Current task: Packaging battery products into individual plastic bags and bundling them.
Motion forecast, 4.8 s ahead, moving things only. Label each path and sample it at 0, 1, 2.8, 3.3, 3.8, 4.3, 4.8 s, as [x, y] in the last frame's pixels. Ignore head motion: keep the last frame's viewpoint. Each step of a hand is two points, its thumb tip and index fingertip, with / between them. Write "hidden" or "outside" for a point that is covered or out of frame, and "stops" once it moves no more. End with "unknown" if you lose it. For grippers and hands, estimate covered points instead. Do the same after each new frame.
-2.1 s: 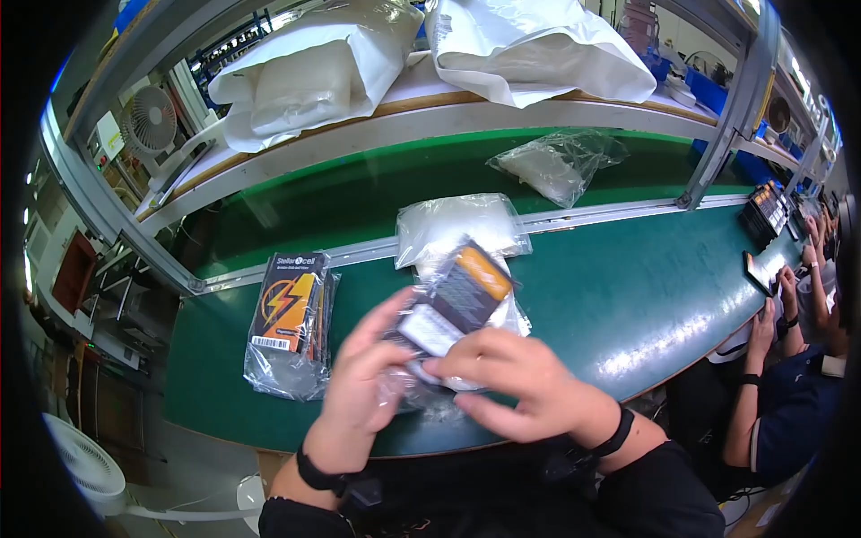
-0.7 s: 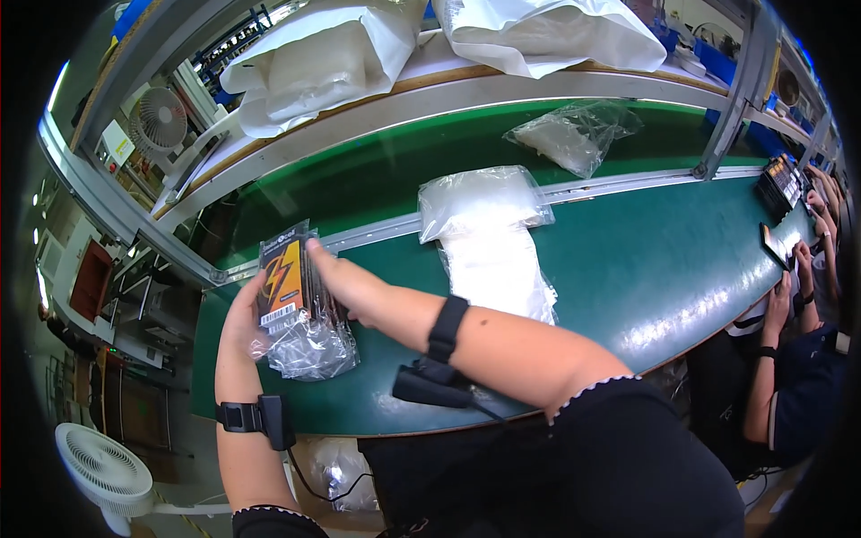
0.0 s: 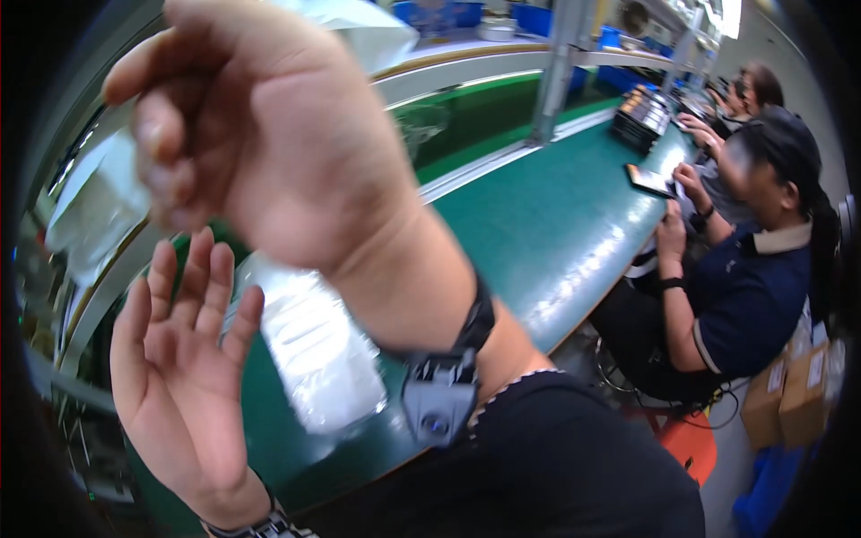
left hand: [125, 296]/[174, 239] [176, 326]/[184, 277] [286, 346]/[280, 338] [368, 436]/[343, 361] [374, 410]/[351, 356] [377, 403]/[344, 346] [235, 341]/[244, 338]
right hand: [206, 2]/[139, 100] [745, 272]/[772, 267] [326, 251]/[337, 234] [306, 246]/[342, 240] [302, 230]/[323, 233] [314, 218]/[335, 224] [349, 204]/[348, 214]

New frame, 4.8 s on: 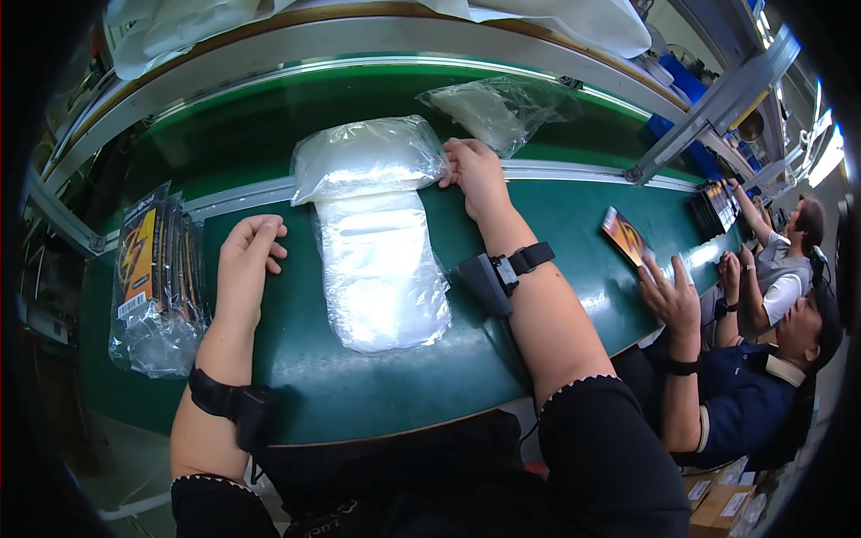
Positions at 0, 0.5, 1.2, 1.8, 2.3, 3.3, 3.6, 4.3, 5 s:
black and orange battery box: [627, 238] [627, 238] [548, 226] [522, 263] [346, 452] [457, 378] [453, 384] [332, 393] outside
left hand: [270, 219]/[279, 219] [339, 292]/[343, 281] [364, 324]/[375, 305] [340, 315]/[349, 297] [366, 319]/[364, 310] [334, 309]/[345, 274] [325, 285]/[332, 275] [352, 290]/[367, 258] [401, 378]/[441, 354]
right hand: [457, 136]/[446, 144] [483, 141]/[483, 144] [548, 230]/[548, 221] [576, 211]/[524, 216] [431, 370]/[396, 322] [424, 328]/[400, 287] [420, 332]/[399, 293] [409, 301]/[415, 325] [549, 293]/[544, 274]

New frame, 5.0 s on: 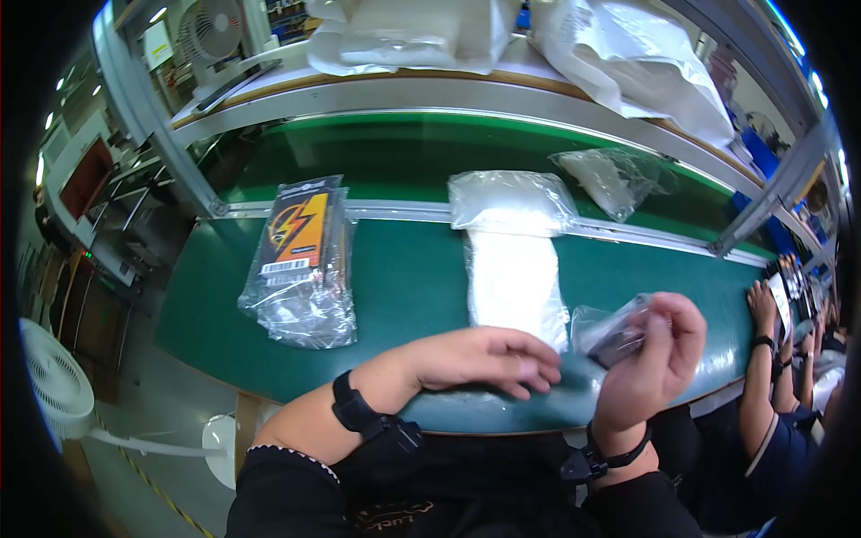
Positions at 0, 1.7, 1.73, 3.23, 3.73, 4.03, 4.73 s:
black and orange battery box: [622, 331] [271, 209] [264, 210] hidden hidden hidden hidden
clear plastic bag: [605, 334] [276, 223] [269, 224] hidden hidden hidden hidden
left hand: [530, 375]/[555, 367] [328, 174]/[293, 140] [324, 186]/[293, 154] [507, 260]/[496, 238] [417, 309]/[411, 287] [398, 318]/[393, 298] [396, 316]/[396, 292]
right hand: [651, 316]/[652, 299] [578, 241]/[577, 244] [577, 240]/[576, 243] [586, 243]/[590, 252] [604, 233]/[603, 239] [598, 232]/[597, 239] [600, 234]/[595, 236]

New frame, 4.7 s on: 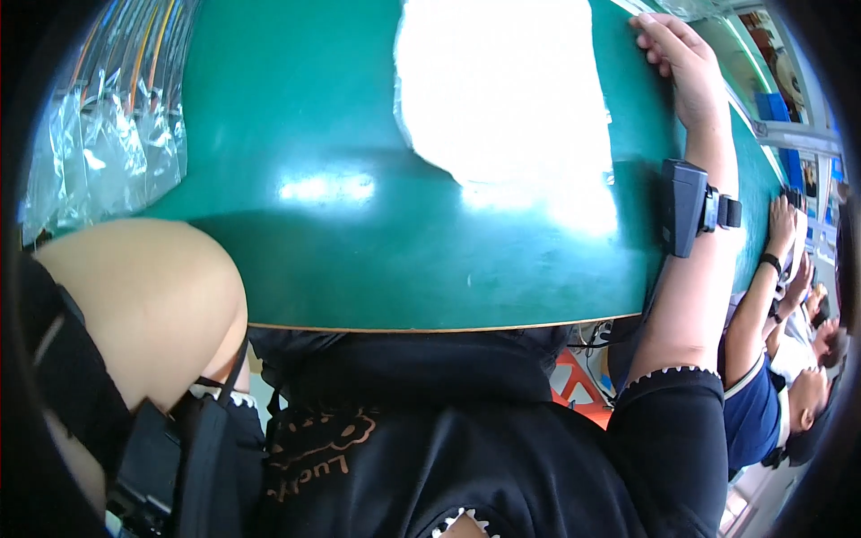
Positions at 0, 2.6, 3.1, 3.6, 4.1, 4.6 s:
right hand: [649, 21]/[636, 21] [617, 16]/[613, 25] [611, 17]/[608, 25] [616, 24]/[612, 34] stops

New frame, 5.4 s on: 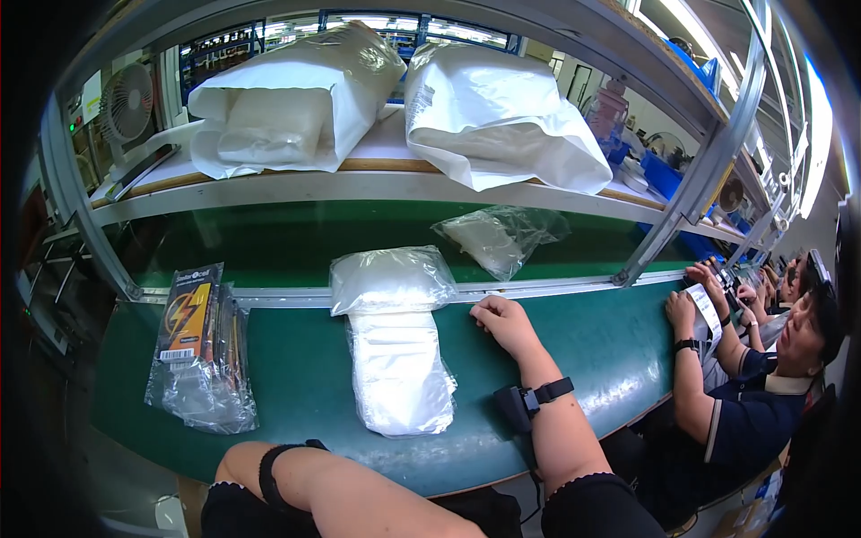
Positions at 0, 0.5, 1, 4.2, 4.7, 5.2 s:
left hand: outside outside [444, 387]/[440, 366] [291, 259]/[295, 273] unknown

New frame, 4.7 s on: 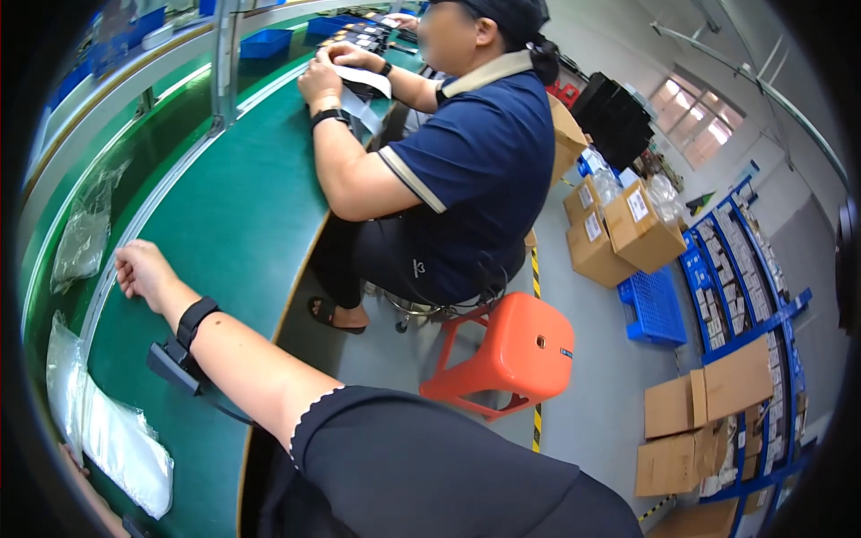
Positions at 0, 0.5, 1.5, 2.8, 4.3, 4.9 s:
right hand: [120, 249]/[123, 261] [122, 302]/[126, 317] [131, 340]/[137, 355] [144, 368]/[165, 372] [92, 265]/[100, 287] [94, 290]/[102, 300]

